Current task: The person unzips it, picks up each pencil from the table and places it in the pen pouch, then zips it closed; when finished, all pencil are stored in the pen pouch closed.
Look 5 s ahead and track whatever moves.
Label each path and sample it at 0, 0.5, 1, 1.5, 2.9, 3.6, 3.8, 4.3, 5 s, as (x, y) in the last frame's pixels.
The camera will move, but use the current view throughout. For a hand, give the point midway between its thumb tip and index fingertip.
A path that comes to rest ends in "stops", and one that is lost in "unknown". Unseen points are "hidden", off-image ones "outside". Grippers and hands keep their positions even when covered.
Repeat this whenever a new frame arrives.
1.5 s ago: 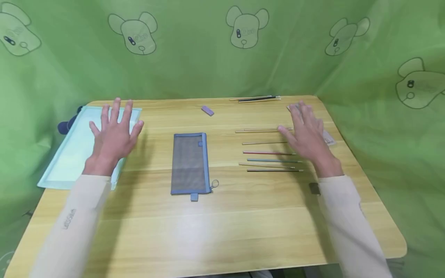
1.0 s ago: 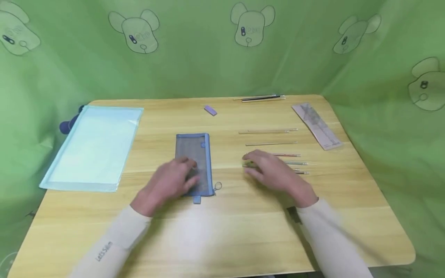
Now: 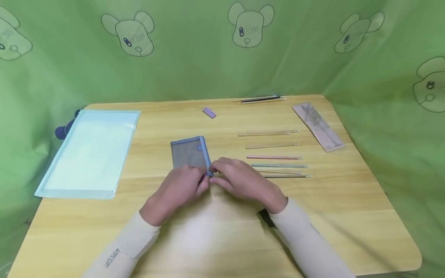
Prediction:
blue mesh pen pouch: (191, 157) (191, 152) (186, 147) (186, 147) (152, 143) (160, 142) (157, 147) (164, 153) (168, 162)
left hand: (215, 181) (201, 153) (196, 147) (201, 151) (125, 131) (144, 122) (146, 122) (157, 126) (168, 127)
right hand: (221, 175) (207, 150) (205, 149) (206, 142) (233, 138) (227, 139) (220, 143) (205, 155) (199, 160)

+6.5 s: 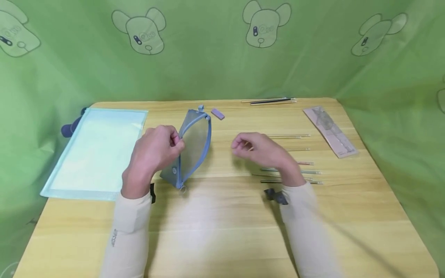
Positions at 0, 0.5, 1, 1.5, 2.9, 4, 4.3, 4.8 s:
black pencil: (291, 182) (291, 182) (286, 175) (278, 175) (266, 190) (262, 189) (260, 190) (234, 169)
right hand: (245, 151) (291, 180) (289, 173) (283, 171) (274, 185) (273, 184) (271, 185) (254, 164)

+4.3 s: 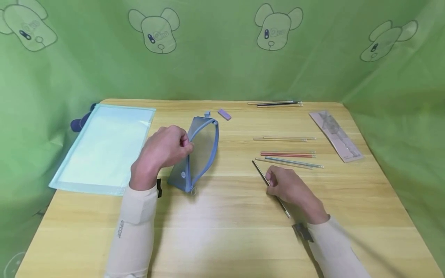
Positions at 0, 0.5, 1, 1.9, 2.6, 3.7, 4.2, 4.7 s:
blue mesh pen pouch: (198, 154) (196, 155) (195, 153) (211, 160) stops
black pencil: (271, 189) (253, 169) (232, 165) hidden hidden hidden hidden hidden
yellow pencil: (284, 164) (284, 164) (284, 164) (284, 164) (284, 164) (282, 161) (277, 158) (260, 159)
left hand: (198, 150) (197, 149) (198, 147) (219, 151) (213, 152) stops
right hand: (277, 186) (262, 165) (239, 159) (221, 151) (278, 151) (297, 164) (290, 159) (269, 160)

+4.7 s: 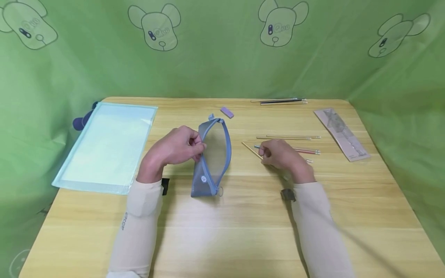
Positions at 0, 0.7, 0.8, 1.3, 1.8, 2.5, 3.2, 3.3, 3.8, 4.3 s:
blue mesh pen pouch: (211, 158) (210, 158) (211, 158) (211, 158) (211, 159) (220, 170) (220, 164) stops
yellow pencil: (264, 160) (255, 163) (256, 163) (257, 163) (252, 155) (232, 161) hidden hidden hidden hidden
left hand: (214, 151) (213, 150) (213, 150) (213, 151) (213, 151) (232, 160) (224, 153) stops
right hand: (272, 159) (263, 161) (263, 161) (265, 161) (260, 153) (237, 155) (250, 148) (259, 146) (290, 147) (291, 154)

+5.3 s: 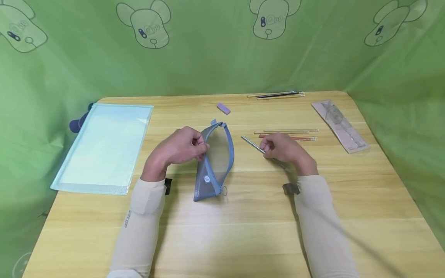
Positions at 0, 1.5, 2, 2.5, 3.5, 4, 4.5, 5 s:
blue mesh pen pouch: (214, 162) (222, 167) (224, 159) (221, 159) (220, 164) stops
light blue pencil: (264, 152) (229, 164) (230, 162) hidden hidden hidden hidden hidden
red pencil: (296, 138) (296, 138) (296, 138) (296, 138) (287, 142) (282, 149) (269, 153) (267, 153)
left hand: (217, 151) (230, 156) (228, 148) (222, 148) (222, 152) stops
right hand: (273, 153) (239, 154) (234, 150) (248, 147) (298, 143) (291, 148) (276, 152) (273, 150)

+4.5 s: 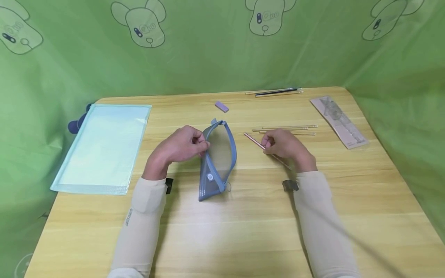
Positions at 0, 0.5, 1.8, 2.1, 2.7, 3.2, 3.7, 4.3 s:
blue mesh pen pouch: (218, 161) (218, 161) (225, 163) (227, 159) (229, 158) (225, 159) stops
red pencil: (267, 151) (265, 150) (232, 158) hidden hidden hidden hidden hidden
orange-yellow pencil: (294, 134) (294, 134) (294, 134) (294, 134) (294, 134) (294, 134) (293, 134) (289, 146)
left hand: (218, 149) (218, 150) (232, 151) (231, 146) (232, 148) (225, 147) stops
right hand: (274, 149) (271, 147) (236, 147) (236, 150) (241, 151) (268, 134) (295, 135) (294, 143)

